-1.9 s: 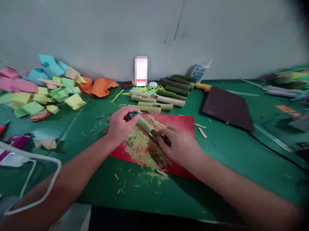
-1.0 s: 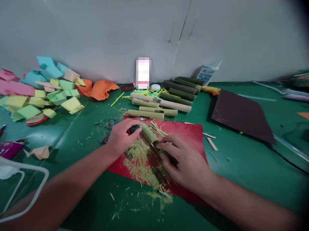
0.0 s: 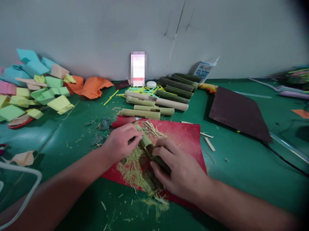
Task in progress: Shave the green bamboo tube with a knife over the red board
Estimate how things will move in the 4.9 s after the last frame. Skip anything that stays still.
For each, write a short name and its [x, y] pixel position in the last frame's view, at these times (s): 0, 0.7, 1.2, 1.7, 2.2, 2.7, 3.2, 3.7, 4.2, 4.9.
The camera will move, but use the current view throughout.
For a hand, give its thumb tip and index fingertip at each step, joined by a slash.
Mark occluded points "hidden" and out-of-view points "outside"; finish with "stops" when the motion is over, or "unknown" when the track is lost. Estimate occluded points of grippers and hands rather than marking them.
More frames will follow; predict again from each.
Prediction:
small dark sandpaper piece: [133, 139] [135, 140] [131, 133] [131, 134] [128, 132] [130, 135] [139, 147] [138, 145] [128, 131] [137, 145]
left hand: [140, 135]/[144, 135] [143, 137]/[144, 140] [141, 134]/[142, 132] [136, 137]/[141, 129] [138, 132]/[139, 130] [142, 135]/[141, 138] [146, 141]/[145, 145] [145, 139]/[144, 143] [142, 134]/[140, 139] [143, 139]/[142, 142]

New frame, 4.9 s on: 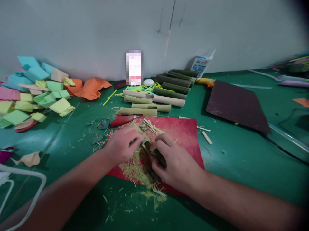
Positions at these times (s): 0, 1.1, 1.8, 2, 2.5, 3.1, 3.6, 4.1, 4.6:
small dark sandpaper piece: [134, 141] [127, 130] [134, 144] [130, 138] [133, 139] [136, 145] [136, 144] [126, 130] [130, 134]

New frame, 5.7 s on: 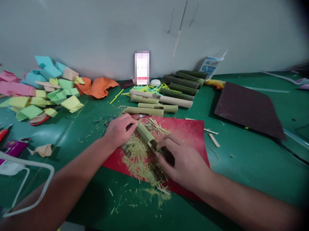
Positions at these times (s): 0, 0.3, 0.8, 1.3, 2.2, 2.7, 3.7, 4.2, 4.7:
green notched bamboo tube: [154, 144] [154, 146] [154, 142] [154, 143] [154, 143] [154, 144] [153, 145] [156, 153] [156, 153]
small dark sandpaper piece: [129, 126] [130, 126] [131, 127] [140, 137] [142, 140] [140, 140] [132, 130] [160, 142] [160, 145]
left hand: [136, 124]/[137, 125] [136, 125]/[137, 124] [138, 126]/[139, 124] [148, 133]/[147, 136] [149, 136]/[147, 139] [147, 132]/[145, 137] [144, 129]/[144, 132] [158, 140]/[158, 143] [159, 147]/[161, 146]
right hand: [160, 152]/[159, 150] [152, 163]/[159, 148] [160, 151]/[156, 147] [159, 153]/[157, 152] [160, 154]/[157, 152] [161, 155]/[158, 153] [159, 150]/[158, 142] [163, 148]/[164, 142] [167, 148]/[167, 148]

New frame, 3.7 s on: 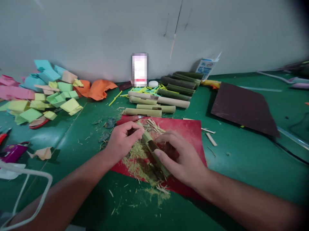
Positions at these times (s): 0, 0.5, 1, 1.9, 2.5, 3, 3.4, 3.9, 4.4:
green notched bamboo tube: [153, 146] [155, 153] [155, 153] [154, 148] [155, 148] [156, 146] [156, 146] [154, 145] [154, 144]
small dark sandpaper piece: [131, 132] [159, 142] [159, 145] [135, 129] [138, 131] [140, 132] [134, 128] [141, 131] [133, 129]
left hand: [144, 129]/[143, 133] [157, 141]/[158, 144] [159, 147]/[160, 146] [133, 129]/[138, 127] [135, 131]/[140, 127] [137, 131]/[142, 126] [139, 127]/[143, 126] [137, 131]/[141, 128] [140, 128]/[138, 129]
right hand: [158, 151]/[157, 143] [162, 148]/[163, 142] [166, 148]/[166, 148] [156, 185]/[153, 178] [154, 177]/[152, 173] [152, 180]/[151, 174] [153, 183]/[152, 176] [158, 156]/[156, 149] [159, 157]/[156, 150]

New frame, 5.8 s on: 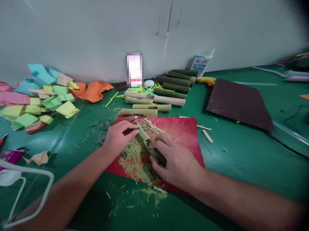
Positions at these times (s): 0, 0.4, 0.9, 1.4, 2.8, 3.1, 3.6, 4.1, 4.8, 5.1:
small dark sandpaper piece: [129, 131] [129, 132] [136, 141] [138, 143] [134, 136] [135, 140] [135, 141] [128, 132] [133, 141] [130, 136]
left hand: [138, 131]/[139, 127] [137, 130]/[140, 128] [142, 137]/[145, 138] [141, 136]/[143, 138] [140, 133]/[140, 137] [140, 133]/[140, 137] [141, 139]/[142, 141] [137, 133]/[137, 137] [139, 136]/[140, 138] [139, 135]/[140, 138]
right hand: [154, 157]/[151, 150] [154, 156]/[150, 149] [156, 156]/[152, 154] [156, 156]/[152, 156] [155, 157]/[152, 157] [154, 161]/[150, 160] [156, 158]/[152, 156] stops

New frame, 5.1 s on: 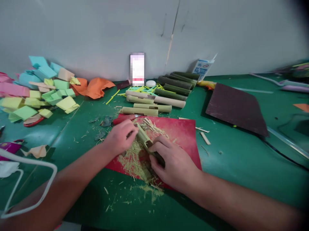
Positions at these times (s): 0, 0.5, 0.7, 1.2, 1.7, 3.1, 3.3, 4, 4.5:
small dark sandpaper piece: [130, 134] [130, 133] [128, 127] [134, 139] [134, 137] [131, 133] [131, 133] [134, 140] [136, 142]
left hand: [139, 134]/[140, 136] [136, 129]/[137, 130] [134, 126]/[135, 129] [140, 134]/[140, 137] [141, 133]/[140, 137] [138, 131]/[139, 134] [137, 130]/[138, 132] [142, 135]/[141, 139] [143, 137]/[142, 140]

